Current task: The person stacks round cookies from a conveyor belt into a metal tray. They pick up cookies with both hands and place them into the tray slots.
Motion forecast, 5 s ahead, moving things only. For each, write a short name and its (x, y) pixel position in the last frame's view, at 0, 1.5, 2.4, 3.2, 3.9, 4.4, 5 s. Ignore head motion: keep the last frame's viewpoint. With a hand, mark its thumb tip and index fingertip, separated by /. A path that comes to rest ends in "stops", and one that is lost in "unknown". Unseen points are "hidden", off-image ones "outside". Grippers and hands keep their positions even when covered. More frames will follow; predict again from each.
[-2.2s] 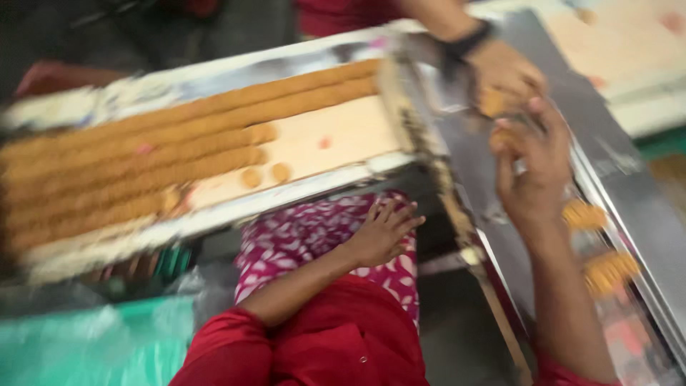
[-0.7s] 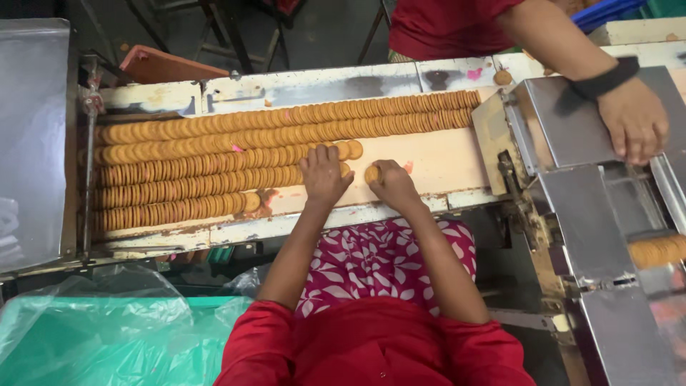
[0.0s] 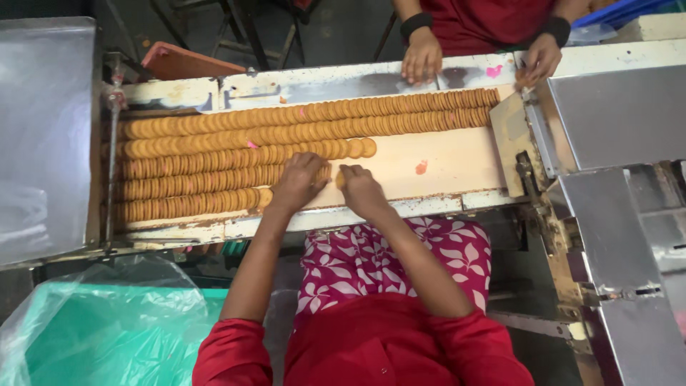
stack of round cookies: (342, 179) (576, 178) hidden hidden hidden (487, 162) outside
stack of round cookies: (319, 173) (418, 157) (679, 250) outside hidden hidden hidden
stack of round cookies: hidden hidden hidden hidden hidden (447, 164) outside
left hand: (323, 181)/(321, 164) (427, 173)/(421, 141) outside (488, 192)/(485, 163) (448, 175)/(453, 146) (452, 176)/(450, 153) outside
right hand: (347, 185)/(343, 166) (464, 146)/(483, 113) (478, 189)/(482, 179) (477, 182)/(479, 174) (452, 154)/(456, 148) (457, 156)/(460, 156) outside

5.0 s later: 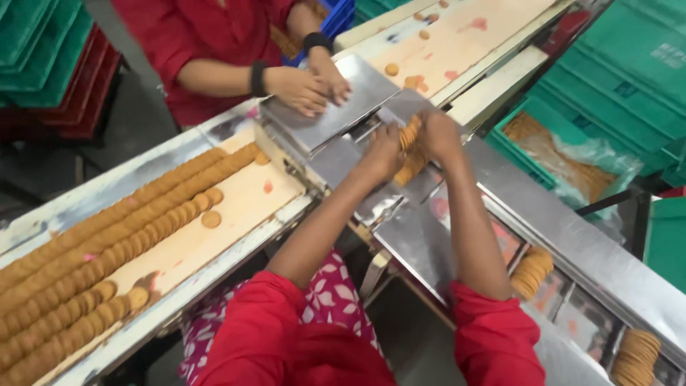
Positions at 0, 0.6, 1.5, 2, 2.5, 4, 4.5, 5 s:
stack of round cookies: (409, 133) (430, 142) hidden hidden hidden hidden hidden hidden
stack of round cookies: hidden hidden (196, 201) (210, 198) (272, 94) hidden hidden hidden
stack of round cookies: hidden hidden (173, 211) (184, 211) (197, 200) (107, 283) (208, 175) (418, 131)
left hand: (400, 152)/(391, 122) (327, 238)/(322, 206) (193, 229)/(163, 208) (207, 219)/(183, 199) (208, 207)/(191, 191) (119, 286)/(103, 272) (219, 185)/(203, 165) (410, 144)/(401, 102)
right hand: (417, 122)/(416, 119) (338, 107)/(334, 94) (215, 205)/(198, 187) (210, 216)/(200, 194) (282, 117)/(270, 84) (193, 263)/(189, 239) (223, 170)/(219, 145) (423, 120)/(426, 110)

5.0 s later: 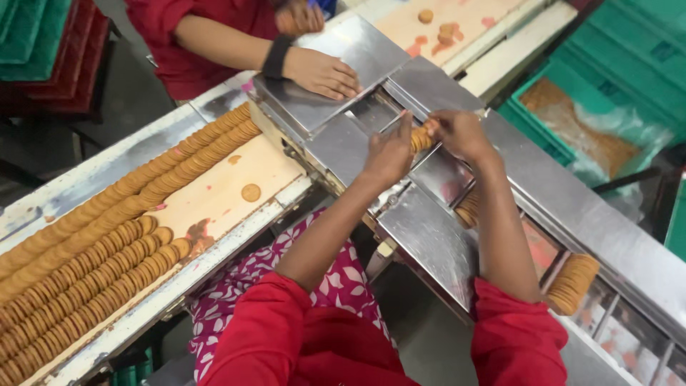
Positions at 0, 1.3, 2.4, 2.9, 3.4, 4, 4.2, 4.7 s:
stack of round cookies: hidden (126, 276) (286, 102) (463, 182) (463, 182) hidden hidden hidden
stack of round cookies: hidden (102, 298) (229, 182) (435, 122) (419, 163) hidden hidden hidden
stack of round cookies: hidden hidden hidden hidden hidden (171, 225) (169, 226) (194, 225)
stack of round cookies: hidden hidden hidden hidden hidden (110, 265) (118, 257) (145, 249)
left hand: (414, 151)/(406, 107) (122, 305)/(97, 293) (251, 192)/(231, 165) (439, 137)/(424, 117) (363, 242)/(359, 204) (92, 295)/(76, 271) (95, 282)/(96, 260) (192, 245)/(165, 222)
right hand: (428, 126)/(431, 115) (193, 256)/(161, 242) (308, 123)/(304, 83) (463, 171)/(446, 144) (428, 139)/(413, 124) (197, 224)/(190, 204) (196, 222)/(184, 200) (202, 235)/(183, 213)

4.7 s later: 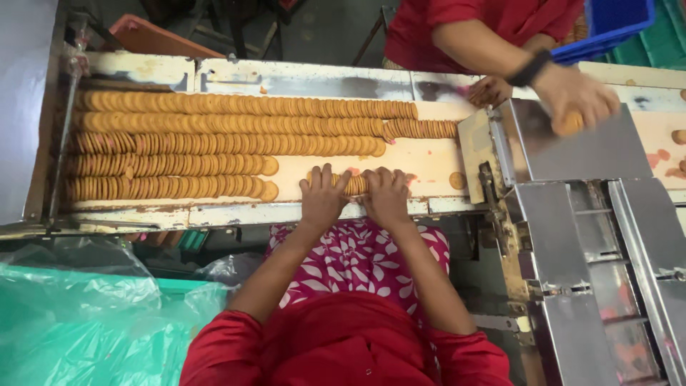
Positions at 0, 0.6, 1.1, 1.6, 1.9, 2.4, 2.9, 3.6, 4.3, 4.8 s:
stack of round cookies: (361, 184) (500, 146) outside outside outside hidden hidden hidden hidden hidden
stack of round cookies: (327, 181) (429, 175) (671, 289) outside outside hidden hidden hidden hidden hidden
stack of round cookies: hidden hidden hidden hidden hidden (400, 136) (409, 143) (400, 149) (398, 157) (468, 115)
stack of round cookies: hidden hidden hidden hidden hidden hidden hidden (393, 132) (386, 140) (389, 154)
left hand: (351, 199)/(349, 168) (429, 187)/(424, 154) (650, 296)/(654, 270) (554, 306)/(580, 278) (433, 283)/(452, 265) (379, 177)/(382, 160) (396, 149)/(397, 133) (365, 164)/(362, 132) (379, 171)/(380, 142) (382, 168)/(383, 144)
right hand: (362, 197)/(364, 170) (485, 168)/(508, 133) outside/(685, 375) outside (550, 316)/(544, 285) (396, 192)/(389, 177) (412, 154)/(413, 137) (402, 165)/(407, 136) (379, 172)/(389, 146) (458, 136)/(478, 106)

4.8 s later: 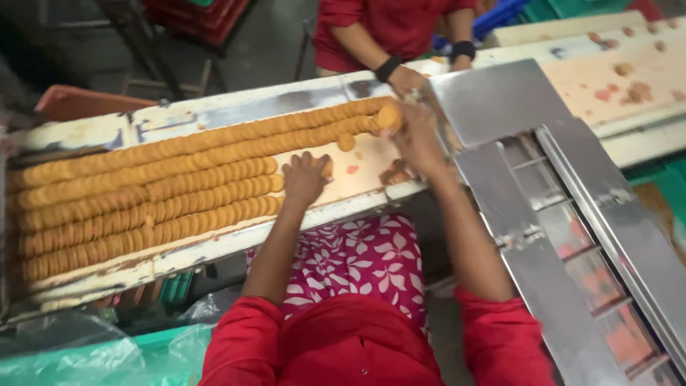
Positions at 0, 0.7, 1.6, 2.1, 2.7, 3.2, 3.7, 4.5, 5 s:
stack of round cookies: (390, 116) (583, 231) (610, 299) hidden hidden hidden hidden hidden hidden
stack of round cookies: (322, 167) (672, 189) (573, 278) (573, 278) hidden hidden hidden hidden hidden
stack of round cookies: hidden hidden hidden (265, 206) (268, 211) (280, 209) (314, 198) (331, 180) (633, 275)
stack of round cookies: hidden hidden hidden (218, 218) (218, 224) (239, 218) (283, 203) (295, 206) (544, 222)
left hand: (332, 180)/(327, 157) (573, 186)/(566, 157) (343, 275)/(348, 256) (306, 209)/(325, 191) (180, 245)/(183, 211) (206, 227)/(227, 198) (306, 220)/(294, 191) (308, 216)/(294, 194) (548, 236)/(543, 204)
right hand: (390, 136)/(400, 106) (566, 247)/(568, 214) (373, 165)/(374, 148) (349, 160)/(348, 149) (285, 226)/(282, 196) (295, 222)/(293, 193) (314, 216)/(310, 188) (334, 193)/(332, 163) (608, 281)/(623, 249)

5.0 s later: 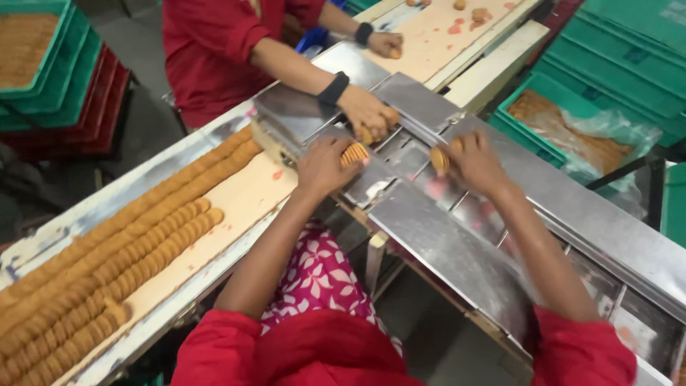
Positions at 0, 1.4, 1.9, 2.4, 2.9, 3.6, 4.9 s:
stack of round cookies: (443, 158) (576, 227) hidden hidden hidden hidden hidden
stack of round cookies: (353, 155) (527, 197) hidden hidden hidden hidden hidden
stack of round cookies: hidden hidden hidden (193, 221) (225, 215) (294, 108) (433, 190)
stack of round cookies: hidden hidden hidden (173, 244) (214, 229) (226, 223) (214, 291)
left hand: (363, 164)/(350, 141) (490, 261)/(493, 221) (301, 263)/(303, 241) (164, 260)/(151, 240) (232, 239)/(210, 218) (241, 232)/(222, 215) (227, 293)/(212, 277)
right hand: (438, 172)/(429, 141) (564, 159)/(553, 140) (323, 201)/(308, 181) (221, 223)/(207, 200) (236, 232)/(220, 212) (307, 137)/(306, 104) (221, 212)/(214, 188)

